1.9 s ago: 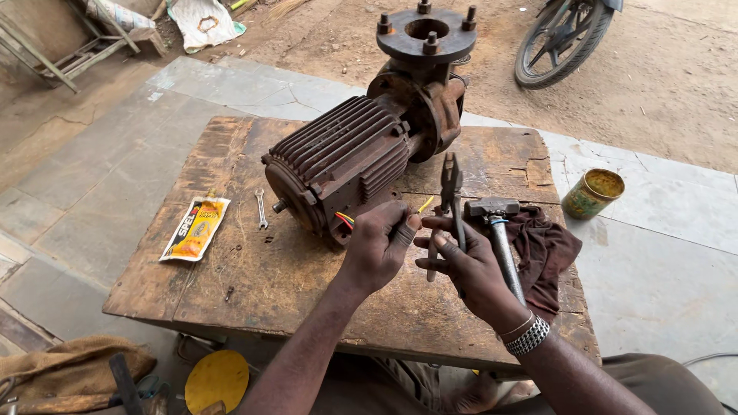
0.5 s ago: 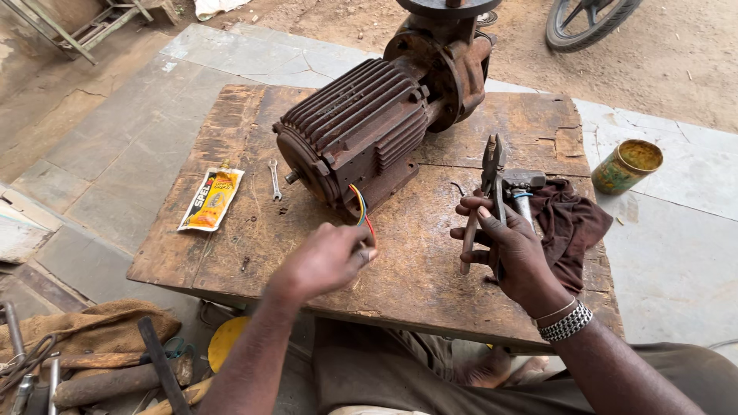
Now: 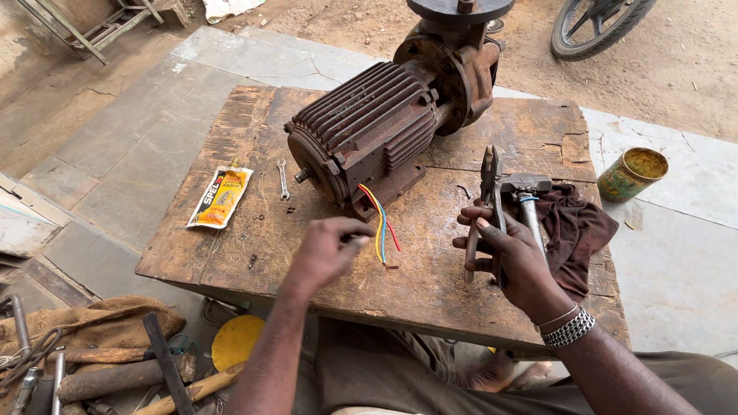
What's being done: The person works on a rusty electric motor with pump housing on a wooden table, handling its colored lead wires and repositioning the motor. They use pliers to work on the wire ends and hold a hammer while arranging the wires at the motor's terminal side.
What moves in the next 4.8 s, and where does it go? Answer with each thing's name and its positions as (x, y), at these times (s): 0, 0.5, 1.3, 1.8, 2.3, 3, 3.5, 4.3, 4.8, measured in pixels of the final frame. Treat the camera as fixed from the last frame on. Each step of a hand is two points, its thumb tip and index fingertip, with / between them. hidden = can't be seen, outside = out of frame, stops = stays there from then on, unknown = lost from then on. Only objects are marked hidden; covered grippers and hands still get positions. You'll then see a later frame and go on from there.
metal pliers: (488, 202) (488, 203) (462, 204) (440, 205) (439, 203) (429, 208) (421, 217) (402, 212) (420, 193)
red lead wire: (389, 227) (330, 206) (425, 173) (432, 180) (432, 186) (421, 192) (401, 217) (385, 198) (399, 181)
left hand: (366, 239)/(370, 228) (330, 204)/(332, 198) (422, 177)/(421, 170) (421, 190)/(415, 185) (416, 196)/(419, 189) (408, 204)/(409, 202) (394, 216)/(401, 215) (402, 213)/(395, 203) (420, 180)/(392, 203)
right hand: (483, 221)/(468, 213) (484, 224)/(468, 216) (466, 257)/(448, 219) (443, 242)/(429, 224) (463, 239)/(449, 217) (459, 248)/(436, 226) (447, 228)/(431, 211) (419, 244)/(401, 221) (415, 222)/(406, 211)

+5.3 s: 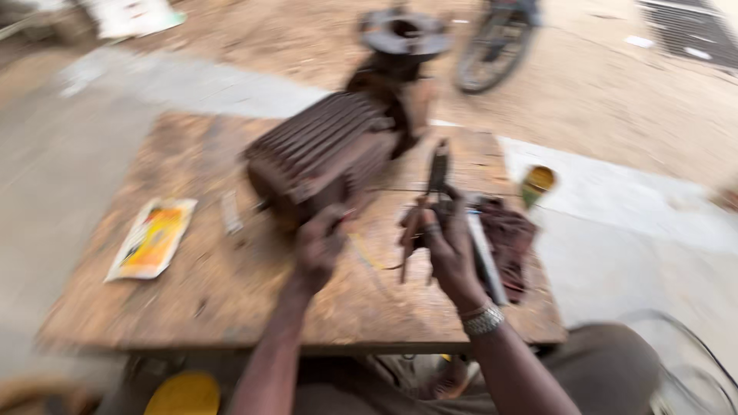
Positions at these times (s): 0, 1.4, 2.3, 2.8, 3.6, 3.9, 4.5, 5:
metal pliers: (434, 196) (379, 234) (426, 278) (383, 230) (400, 202) (408, 213) (386, 251) (438, 220)
red lead wire: (348, 216) (358, 239) (379, 244) (360, 238) (354, 238) (357, 240) (357, 241) (371, 244)
left hand: (346, 224)/(349, 216) (361, 248)/(364, 238) (367, 246)/(367, 239) (367, 248)/(368, 239) (365, 244)/(357, 246) (369, 250)/(358, 249) (366, 244)/(363, 240) (367, 250)/(364, 244)
right hand: (424, 211)/(424, 196) (365, 259)/(378, 230) (407, 289)/(421, 282) (366, 244)/(382, 236) (377, 246)/(374, 236) (378, 261)/(389, 241) (367, 242)/(377, 242) (418, 238)/(433, 218)

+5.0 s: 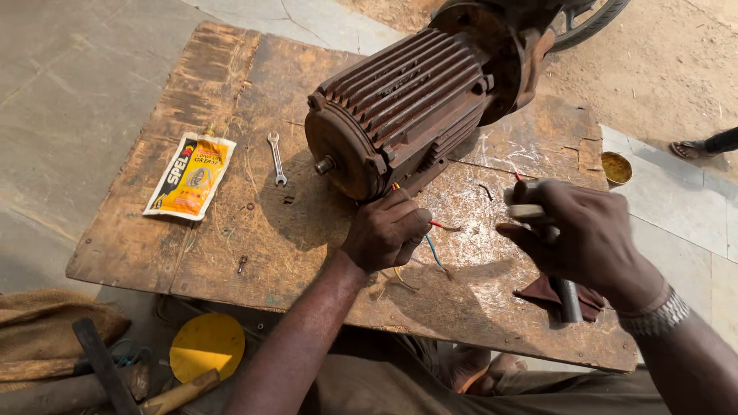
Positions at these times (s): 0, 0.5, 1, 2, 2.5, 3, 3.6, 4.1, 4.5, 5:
metal pliers: (533, 213) (504, 218) (450, 242) (481, 214) (446, 239) (522, 199) (514, 306) (453, 245) (529, 270) (569, 276)
red lead wire: (434, 224) (433, 224) (415, 217) (428, 231) (411, 213) (430, 227) (441, 229) (426, 215) (435, 223) (430, 246)
blue lead wire: (432, 249) (432, 249) (432, 249) (432, 249) (432, 249) (432, 249) (432, 249) (432, 249) (432, 249) (461, 241)
left hand: (426, 229)/(426, 223) (426, 224)/(423, 219) (428, 223)/(424, 215) (421, 228)/(416, 225) (427, 221)/(422, 217) (426, 227)/(422, 223) (429, 232)/(424, 229) (432, 226)/(431, 216) (434, 222)/(427, 219) (448, 243)/(439, 231)
right hand: (502, 231)/(525, 209) (455, 265)/(477, 247) (430, 228)/(443, 227) (449, 261)/(474, 243) (425, 219)/(434, 222) (487, 227)/(503, 202) (493, 302)/(505, 284) (442, 226)/(442, 229) (500, 247)/(501, 235) (539, 252)/(537, 248)

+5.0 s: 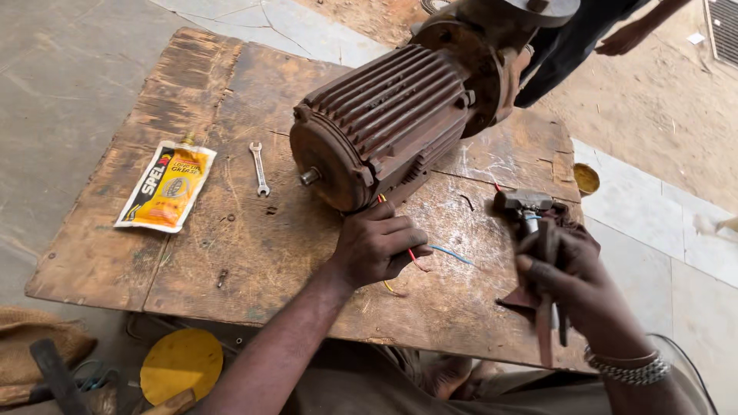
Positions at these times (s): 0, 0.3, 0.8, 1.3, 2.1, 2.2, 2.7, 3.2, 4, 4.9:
metal pliers: (548, 282) (530, 226) (493, 246) (503, 284) (524, 240) (507, 246) (561, 312) (463, 261) (484, 231) (484, 259)
blue lead wire: (444, 250) (438, 244) (436, 245) (442, 234) (438, 256) (435, 254) (442, 251) (435, 235) (428, 245) (442, 235)
left hand: (430, 251)/(420, 240) (422, 237)/(415, 238) (425, 238)/(418, 237) (426, 235)/(418, 231) (425, 246)/(417, 239) (424, 243)/(416, 239) (425, 248)/(415, 243) (424, 239)/(417, 232) stops
right hand: (518, 259)/(516, 255) (498, 259)/(517, 229) (454, 274)/(470, 250) (483, 269)/(493, 262) (489, 265)/(513, 239) (452, 283)/(470, 257) (522, 305)/(537, 304) (454, 240)/(455, 247) (440, 276)/(453, 251) (473, 234)/(480, 245)

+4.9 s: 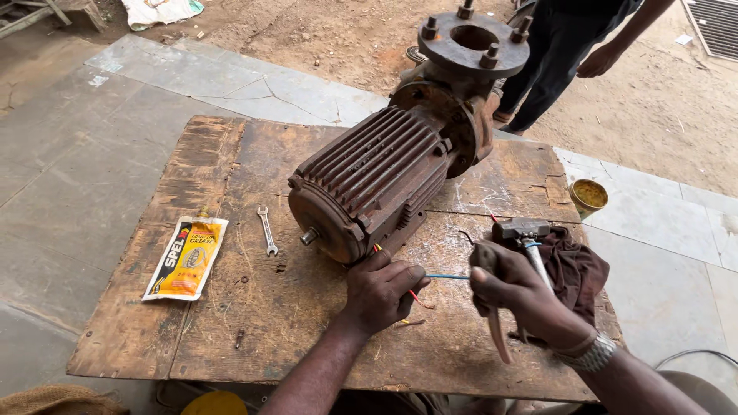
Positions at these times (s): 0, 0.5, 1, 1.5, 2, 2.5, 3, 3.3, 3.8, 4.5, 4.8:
metal pliers: (490, 294) (494, 259) (581, 270) (475, 298) (502, 251) (517, 324) (460, 296) (585, 282) (476, 282) (467, 305) (547, 296)
red lead wire: (413, 295) (406, 301) (411, 299) (409, 299) (400, 304) stops
blue lead wire: (443, 276) (433, 285) (443, 278) (437, 276) (432, 292) (435, 289) (425, 276) (435, 279) (420, 288) (426, 273) (430, 277)
right hand: (475, 270)/(485, 279) (457, 304)/(468, 269) (553, 282)/(565, 288) (461, 272)/(470, 283) (469, 282)/(491, 259) (494, 335)/(516, 315) (444, 275)/(449, 279) (594, 246)/(578, 253) (437, 318)/(458, 296) (450, 275)/(455, 275) (568, 242)/(555, 254)

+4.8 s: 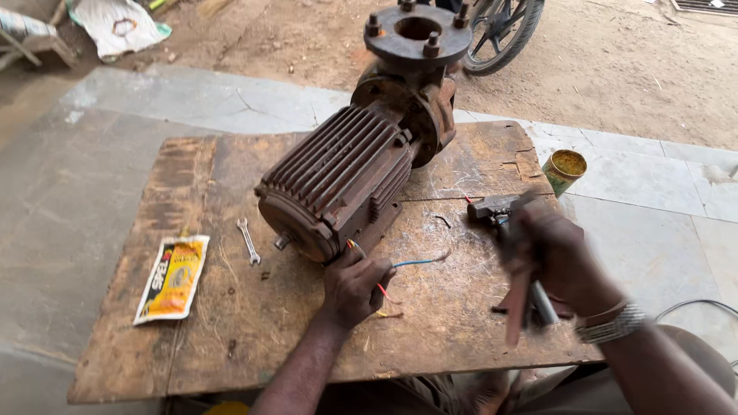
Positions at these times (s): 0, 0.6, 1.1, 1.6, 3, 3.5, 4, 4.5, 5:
metal pliers: (521, 265) (557, 264) (558, 275) (511, 288) (470, 274) (436, 285) (445, 290) (434, 235) (453, 270)
red lead wire: (382, 290) (332, 242) (330, 246) (354, 245) (363, 241) (359, 246) stops
yellow lead wire: (382, 314) (339, 242) (341, 251) (371, 252) (393, 262) (398, 264) (410, 271) (404, 273) (413, 279)
blue lead wire: (411, 263) (350, 303) (349, 268) (383, 265) (369, 268) (395, 281) (392, 285) (378, 284) (391, 286)
left hand: (397, 268)/(389, 267) (345, 308)/(349, 293) (335, 319)/(347, 326) (408, 249)/(410, 244) (407, 249)/(403, 258) (413, 268)/(411, 259) (417, 266)/(410, 269) (407, 265)/(406, 275) (418, 267)/(411, 270)
right hand: (534, 211)/(524, 224) (559, 214)/(544, 222) (549, 229)/(541, 234) (502, 247)/(499, 246) (456, 298)/(457, 277) (418, 260)/(417, 257) (427, 270)/(435, 275) (421, 267)/(426, 236) (437, 299)/(447, 282)

